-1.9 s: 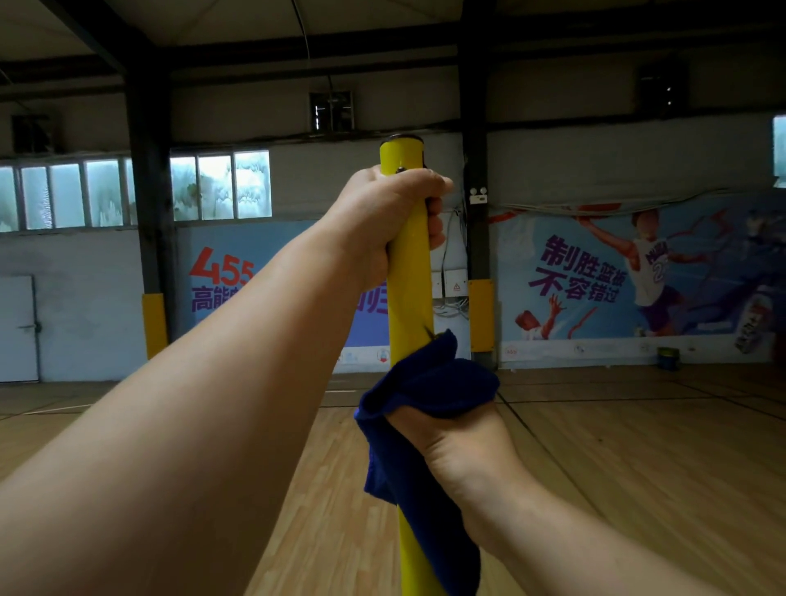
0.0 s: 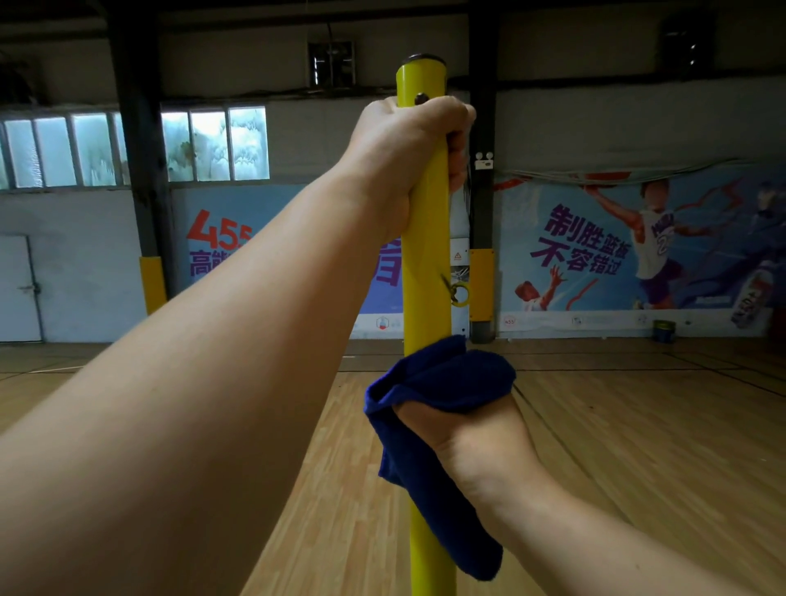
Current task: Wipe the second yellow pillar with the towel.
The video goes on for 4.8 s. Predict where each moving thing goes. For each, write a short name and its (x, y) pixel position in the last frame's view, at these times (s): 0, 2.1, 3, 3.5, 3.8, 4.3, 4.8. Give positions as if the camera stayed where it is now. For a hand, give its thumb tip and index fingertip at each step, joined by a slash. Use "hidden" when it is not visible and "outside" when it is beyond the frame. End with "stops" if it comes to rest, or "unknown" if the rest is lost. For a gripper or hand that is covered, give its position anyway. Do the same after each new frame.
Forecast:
blue towel: (427, 406) (431, 434) (436, 415) (443, 428) (450, 413) (447, 495) (445, 472)
left hand: (465, 125)/(452, 128) (464, 230)/(445, 229) (465, 251)/(440, 241) (466, 254)/(446, 252) (464, 255)/(439, 252) (463, 281)/(451, 292) (464, 298)/(450, 312)
right hand: (385, 409)/(405, 378) (395, 450)/(415, 412) (395, 419)/(396, 412) (398, 421)/(406, 414) (403, 405)/(417, 399) (404, 496)/(411, 493) (402, 465)/(412, 454)

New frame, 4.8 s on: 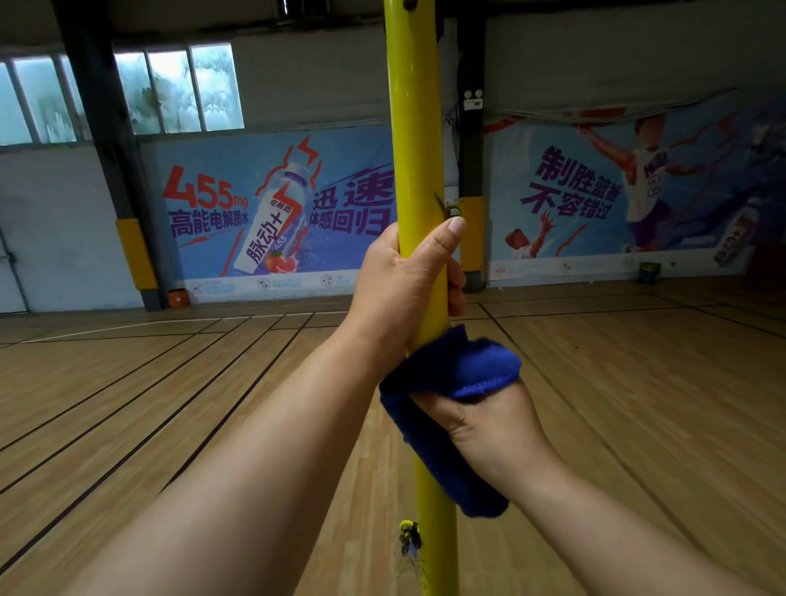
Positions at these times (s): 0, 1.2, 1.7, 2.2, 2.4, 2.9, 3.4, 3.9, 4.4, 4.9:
blue towel: (442, 391) (438, 369) (439, 417) (442, 373) (438, 411) (443, 455) (447, 437) (442, 477) (445, 436) (443, 499)
left hand: (457, 223)/(443, 240) (455, 230)/(442, 241) (453, 229)/(441, 238) (457, 235)/(442, 246) (456, 240)/(445, 252) (466, 291)/(448, 291) (467, 295)/(447, 291) stops
right hand: (401, 387)/(410, 378) (396, 371)/(411, 349) (402, 429)/(416, 406) (404, 381)/(422, 359) (393, 424)/(414, 403) (396, 491)/(414, 461) (405, 448)/(414, 429) (391, 499)/(414, 475) (401, 442)/(417, 418) (392, 514)/(414, 484)

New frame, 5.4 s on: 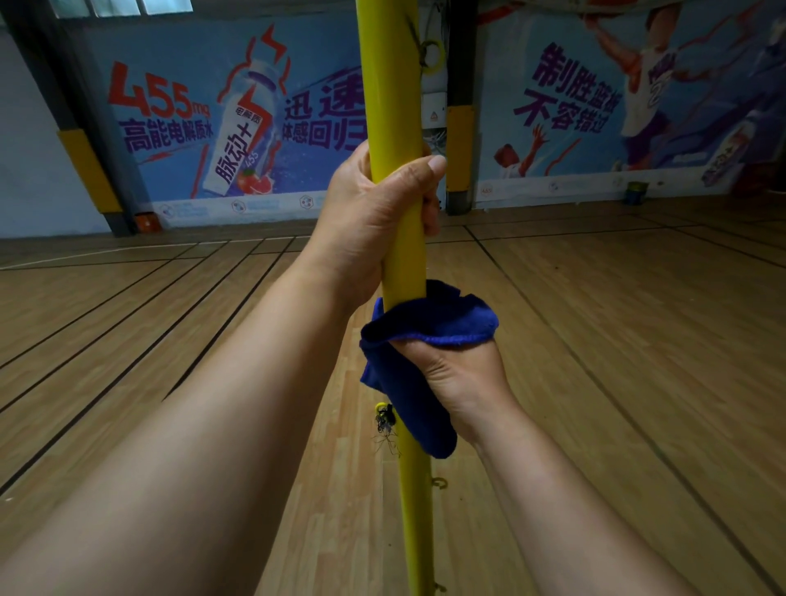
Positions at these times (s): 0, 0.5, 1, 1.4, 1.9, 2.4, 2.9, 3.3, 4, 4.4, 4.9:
blue towel: (422, 338) (416, 383) (415, 397) (417, 367) (417, 429) (417, 376) (416, 394) (418, 360) (417, 425) (416, 438) (417, 434)
left hand: (439, 169)/(422, 162) (442, 162)/(425, 161) (444, 233)/(425, 232) (445, 235)/(423, 233) (445, 237)/(424, 233) (444, 236)/(425, 231) (445, 237)/(425, 232) (445, 239)/(424, 231) (448, 265)/(430, 266) (446, 279)/(431, 275) (447, 295)/(429, 279)
right hand: (374, 338)/(390, 327) (364, 402)/(385, 373) (372, 406)/(378, 402) (370, 369)/(384, 362) (382, 439)/(385, 416) (376, 372)/(375, 378) (374, 401)/(386, 412) (378, 359)/(389, 347) (386, 437)/(395, 418) (393, 434)/(399, 413) (388, 429)/(398, 409)

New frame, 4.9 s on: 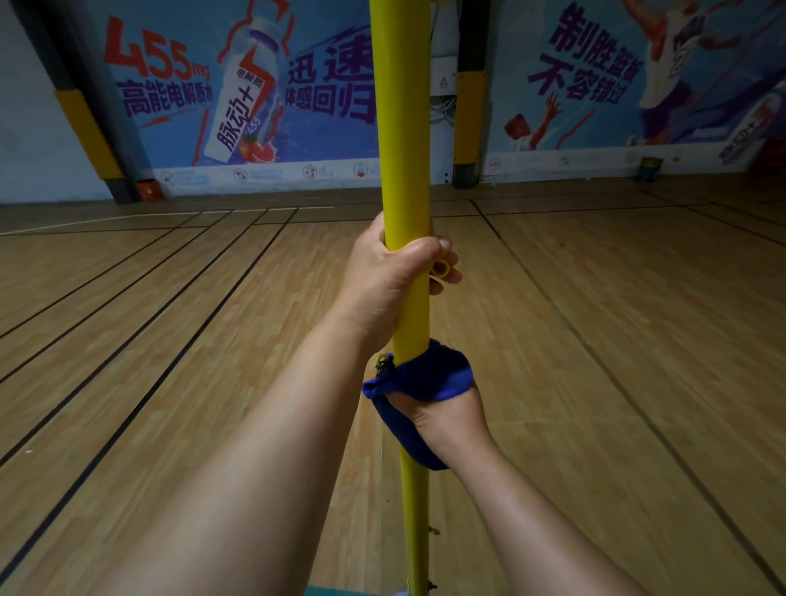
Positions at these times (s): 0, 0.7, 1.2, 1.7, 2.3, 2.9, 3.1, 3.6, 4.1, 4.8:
blue towel: (416, 386) (415, 397) (418, 377) (415, 399) (418, 405) (435, 413) (454, 406) (442, 453) (436, 434) (437, 461)
left hand: (449, 244)/(432, 230) (448, 243)/(429, 223) (447, 243)/(430, 221) (448, 245)/(429, 221) (448, 245)/(430, 225) (444, 304)/(430, 297) (442, 305)/(429, 300) (443, 307)/(432, 301) (442, 308)/(430, 300) (443, 328)/(417, 327)
right hand: (388, 380)/(399, 364) (384, 409)/(402, 376) (385, 398)/(403, 366) (381, 416)/(402, 380) (386, 425)/(405, 380) (401, 424)/(406, 405) (435, 401)/(436, 390) (434, 454)/(420, 447) (415, 433)/(408, 429) (428, 441)/(442, 439)

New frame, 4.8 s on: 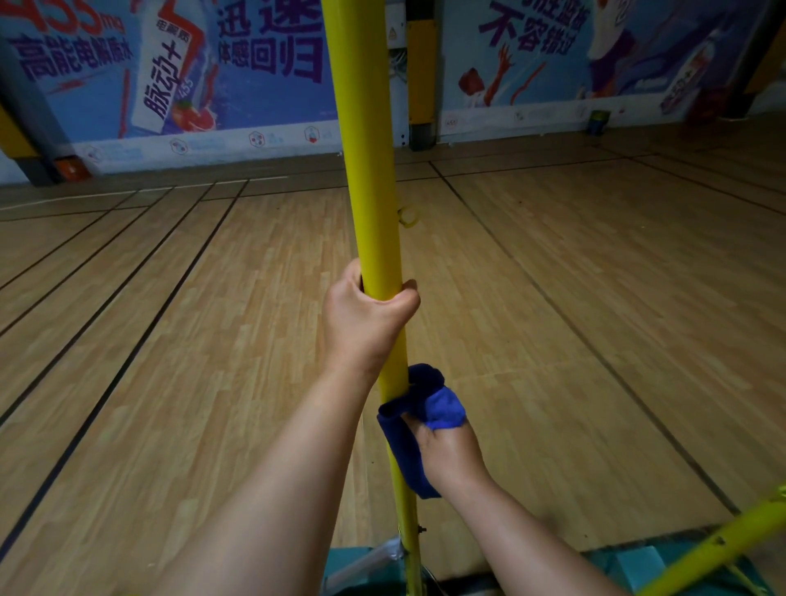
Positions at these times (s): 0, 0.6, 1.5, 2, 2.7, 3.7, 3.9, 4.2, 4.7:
blue towel: (419, 415) (413, 421) (412, 420) (407, 442) (406, 430) (406, 434) (406, 446) (404, 457) (409, 434)
left hand: (416, 284)/(389, 285) (420, 296)/(414, 297) (421, 300)/(411, 305) (423, 298)/(414, 304) (422, 297)/(413, 304) (423, 348)/(417, 341) (423, 359)/(418, 351) (424, 364)/(415, 357) (422, 364)/(410, 355)
right hand: (409, 398)/(422, 394) (396, 416)/(392, 401) (396, 427)/(395, 417) (395, 448)/(390, 446) (396, 439)/(388, 435) (371, 434)/(383, 414) (365, 454)/(382, 430) (370, 471)/(385, 444) (393, 430)/(393, 416)

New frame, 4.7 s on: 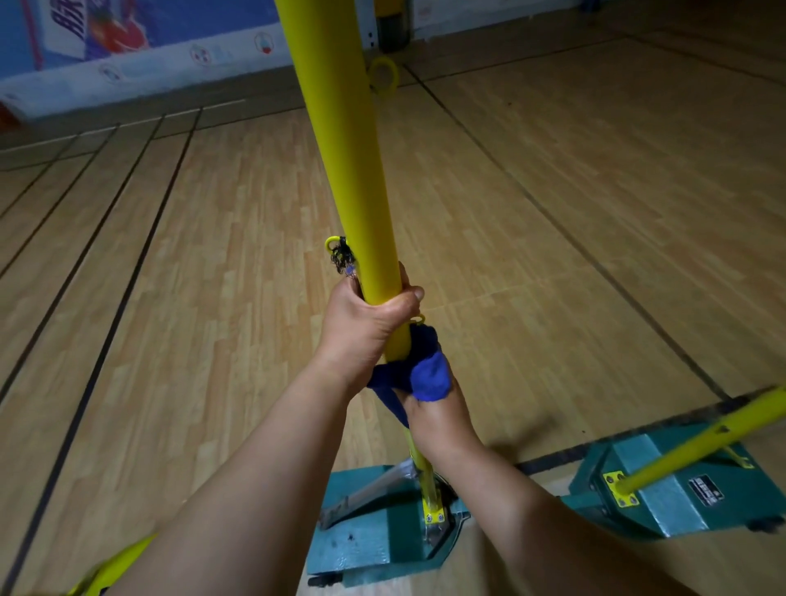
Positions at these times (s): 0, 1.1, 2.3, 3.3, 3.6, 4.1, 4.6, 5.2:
blue towel: (413, 371) (412, 387) (423, 409) (419, 404) (418, 378) (419, 407) (431, 413) (432, 443)
left hand: (421, 293)/(405, 285) (425, 298)/(411, 285) (427, 321)/(411, 310) (427, 317)/(409, 310) (429, 318)/(413, 312) (434, 318)/(411, 308) (431, 343)/(418, 331) (430, 359)/(411, 351)
right hand: (394, 369)/(393, 354) (407, 381)/(394, 365) (410, 391)/(404, 382) (418, 393)/(407, 378) (404, 386)/(408, 357) (414, 412)/(409, 389) (422, 418)/(414, 389) (416, 446)/(416, 412)

